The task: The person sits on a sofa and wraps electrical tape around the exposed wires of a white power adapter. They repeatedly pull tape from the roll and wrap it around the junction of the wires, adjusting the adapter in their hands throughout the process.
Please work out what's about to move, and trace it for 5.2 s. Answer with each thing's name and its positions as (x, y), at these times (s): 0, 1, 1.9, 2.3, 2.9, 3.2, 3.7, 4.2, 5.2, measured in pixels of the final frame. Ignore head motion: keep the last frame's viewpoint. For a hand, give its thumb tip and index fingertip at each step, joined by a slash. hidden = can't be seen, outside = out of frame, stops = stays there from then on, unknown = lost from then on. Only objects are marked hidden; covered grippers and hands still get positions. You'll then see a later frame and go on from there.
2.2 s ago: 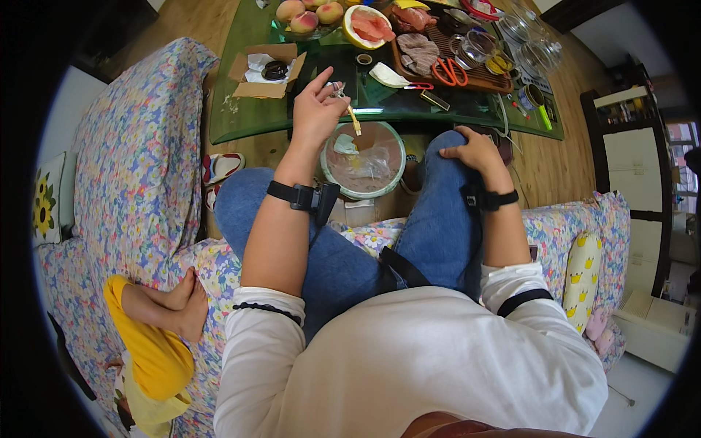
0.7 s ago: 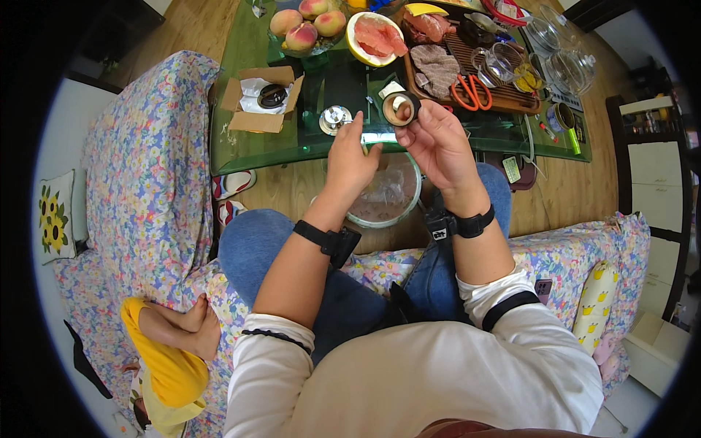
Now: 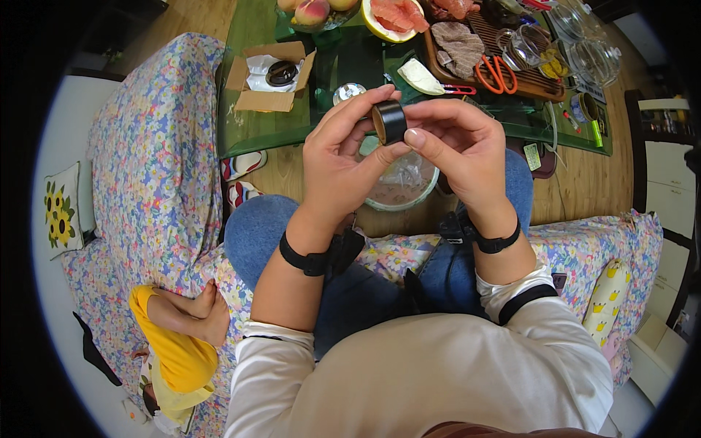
black electrical tape roll: (389, 123) (370, 148) (363, 148) (367, 150) (367, 152) (368, 153) (369, 157) (369, 155) (370, 150)
left hand: (410, 146)/(387, 87) (337, 120)/(394, 123) (337, 127)/(381, 123) (348, 120)/(386, 127) (353, 122)/(389, 132) (357, 121)/(390, 133) (365, 124)/(391, 131) (361, 114)/(382, 120) (363, 110)/(377, 96)
right hand: (409, 136)/(404, 108) (381, 172)/(393, 138) (385, 167)/(390, 147) (384, 174)/(386, 155) (384, 176)/(385, 158) (384, 175)/(388, 158) (398, 164)/(398, 153) (389, 157)/(396, 146) (390, 152)/(394, 142)

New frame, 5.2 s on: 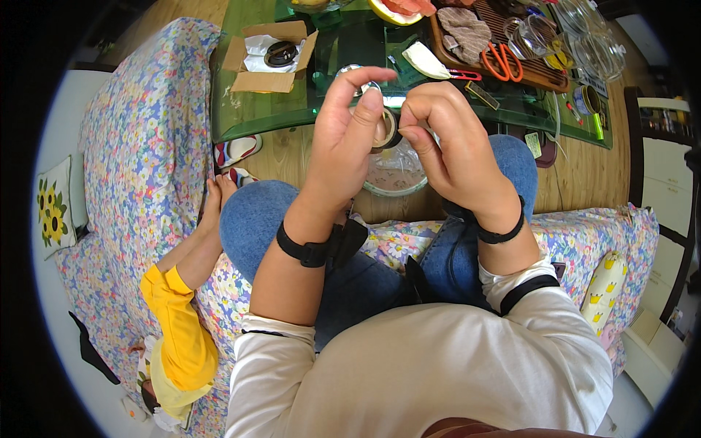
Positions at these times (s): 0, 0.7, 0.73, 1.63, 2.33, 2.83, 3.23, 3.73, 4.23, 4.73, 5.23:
black electrical tape roll: (387, 128) (378, 117) (379, 117) (371, 102) (372, 94) (396, 89) (409, 86) (435, 79) (433, 80) (429, 97) (488, 222)
round white and silver adapter with wires: (353, 77) (353, 77) (353, 77) (353, 77) (353, 77) (353, 77) (353, 77) (353, 77) (358, 80) (389, 78) (453, 231)
left hand: (376, 88)/(390, 75) (357, 76)/(390, 76) (358, 76)/(392, 80) (358, 78)/(377, 93) (375, 93)/(375, 73) (383, 95)/(385, 77) (373, 108)/(371, 91) (379, 107)/(359, 97) (369, 99)/(367, 96) (393, 111)/(379, 82) (454, 244)/(425, 165)
right hand: (403, 132)/(409, 122) (396, 124)/(397, 104) (397, 123)/(399, 105) (400, 111)/(408, 99) (402, 100)/(405, 88) (413, 88)/(407, 84) (429, 78)/(409, 71) (458, 60)/(426, 62) (446, 61)/(421, 67) (438, 78)/(417, 84) (516, 210)/(481, 212)

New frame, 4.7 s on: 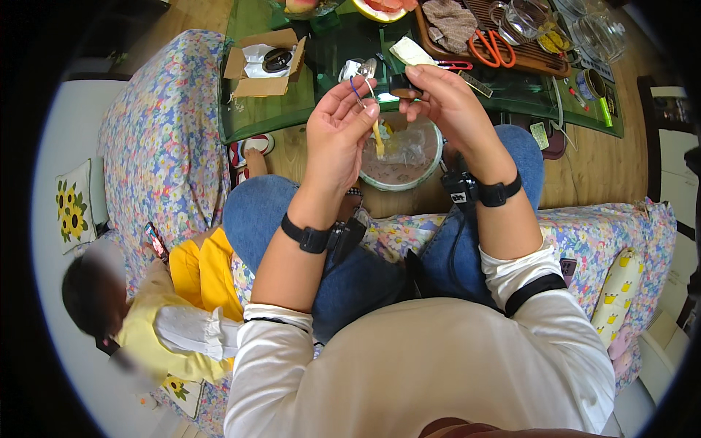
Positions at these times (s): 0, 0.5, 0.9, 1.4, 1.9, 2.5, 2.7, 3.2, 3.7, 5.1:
black electrical tape roll: (404, 88) (439, 201) (426, 276) (436, 291) (438, 308) (447, 324) (437, 319) (444, 305) (445, 318) (452, 336)
round white and silver adapter with wires: (356, 73) (356, 185) (347, 290) (361, 328) (378, 356) (374, 360) (372, 370) (366, 349) (387, 361) (376, 371)
left hand: (371, 105)/(359, 78) (405, 224)/(374, 148) (401, 294)/(376, 217) (410, 319)/(376, 243) (431, 340)/(394, 264) (435, 338)/(390, 263) (433, 342)/(394, 274) (436, 339)/(395, 265) (442, 342)/(413, 287) (422, 337)/(386, 293)
right hand: (410, 68)/(393, 77) (465, 185)/(433, 190) (448, 278)/(427, 264) (459, 297)/(449, 289) (444, 324)/(446, 307) (460, 334)/(444, 314) (448, 337)/(439, 312) (431, 324)/(437, 307) (438, 333)/(446, 324) (435, 364)/(448, 294)

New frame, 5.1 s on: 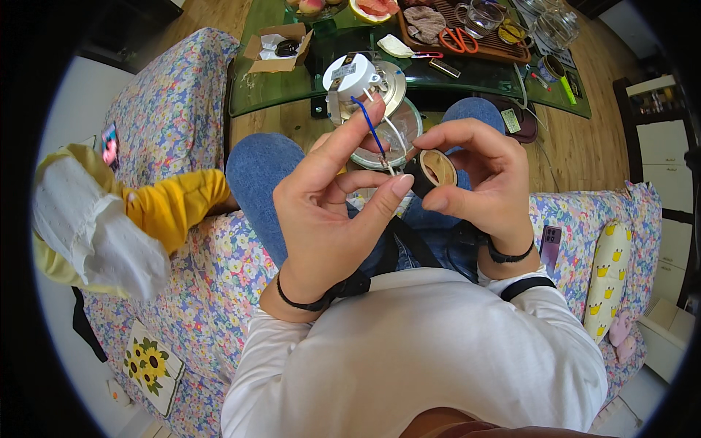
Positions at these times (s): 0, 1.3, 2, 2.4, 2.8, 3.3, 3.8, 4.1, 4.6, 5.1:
black electrical tape roll: (432, 174) (410, 132) (384, 116) (385, 123) hidden hidden hidden hidden hidden (378, 127)
round white and silver adapter with wires: (358, 82) (318, 79) (321, 77) (344, 73) (382, 83) (389, 91) (389, 100) (380, 102) (382, 102) (370, 105)
left hand: (403, 181)/(367, 103) (384, 159)/(331, 93) (387, 154)/(334, 87) (386, 144)/(367, 88) (388, 146)/(410, 107) (396, 152)/(415, 114) (403, 155)/(397, 109) (399, 155)/(390, 112) (392, 157)/(392, 115) (378, 132)/(379, 113)
right hand: (419, 205)/(420, 137) (408, 156)/(439, 101) (406, 138)/(408, 128) (403, 130)/(393, 122) (401, 134)/(391, 138) (402, 137)/(397, 144) (400, 140)/(401, 148) (400, 141)/(402, 149) (393, 140)/(399, 148) (400, 126)/(409, 133)

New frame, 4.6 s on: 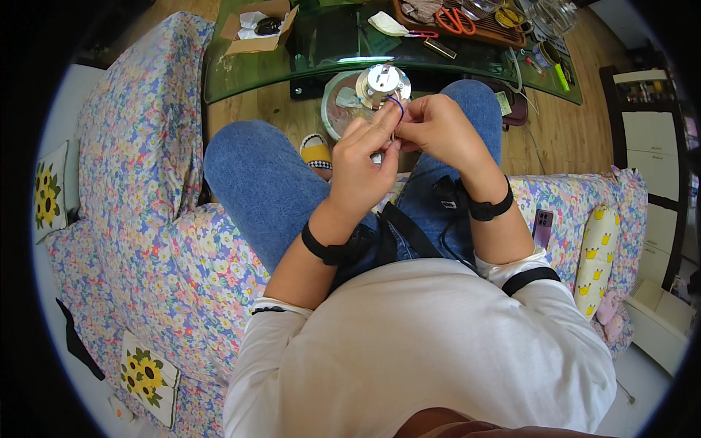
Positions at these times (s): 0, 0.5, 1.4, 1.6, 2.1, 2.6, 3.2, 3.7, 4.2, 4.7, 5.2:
black electrical tape roll: hidden (378, 112) (374, 103) (371, 104) (359, 125) (366, 127) (398, 123) (407, 123) (410, 114) (378, 107) (383, 105)
round white and silver adapter with wires: (383, 84) (369, 87) (355, 83) (348, 78) (353, 79) (354, 99) (338, 100) (362, 104) (361, 104) (332, 99) (333, 100)
left hand: (392, 143)/(396, 99) (379, 117)/(377, 95) (356, 114)/(355, 109) (355, 119)/(350, 114) (365, 115)/(356, 95) (373, 123)/(363, 102) (369, 126)/(357, 102) (375, 127)/(364, 112) (384, 132)/(372, 111) (381, 131)/(363, 100) (389, 138)/(381, 109)
right hand: (393, 125)/(398, 133) (403, 111)/(411, 119) (395, 99)/(398, 108) (395, 99)/(394, 106) (383, 113)/(378, 112) (388, 111)/(390, 106) (394, 134)/(404, 102) (407, 134)/(424, 107) (415, 126)/(430, 97) (391, 117)/(400, 100) (389, 129)/(397, 117)

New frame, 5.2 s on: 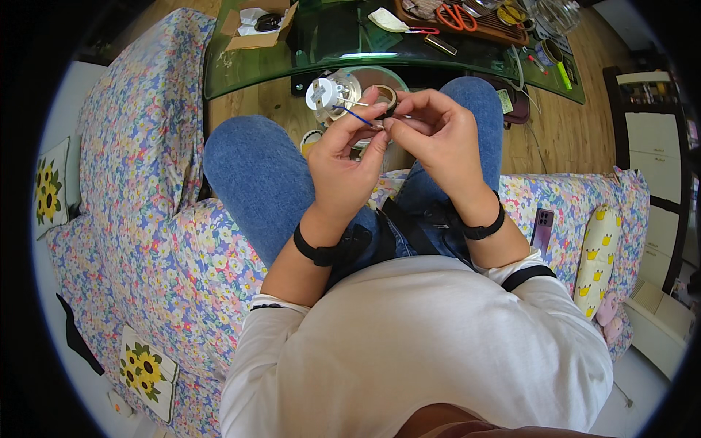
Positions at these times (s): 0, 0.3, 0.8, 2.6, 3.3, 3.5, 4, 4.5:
black electrical tape roll: (380, 100) (378, 99) (384, 96) (370, 111) (413, 127) (421, 127) (403, 110) (369, 106)
round white and silver adapter with wires: (330, 95) (329, 96) (334, 96) (330, 89) (330, 87) (341, 87) (331, 91) (315, 99)
left hand: (386, 134)/(378, 104) (382, 131)/(379, 105) (391, 133)/(386, 102) (381, 128)/(357, 85) (387, 132)/(352, 81) (390, 138)/(357, 82) (390, 141)/(351, 87) (382, 134)/(343, 90)
right hand: (386, 125)/(394, 112) (390, 123)/(394, 117) (395, 118)/(400, 113) (379, 132)/(384, 105) (405, 124)/(410, 108) (411, 123)/(418, 108) (409, 108)/(413, 83) (385, 128)/(387, 113)

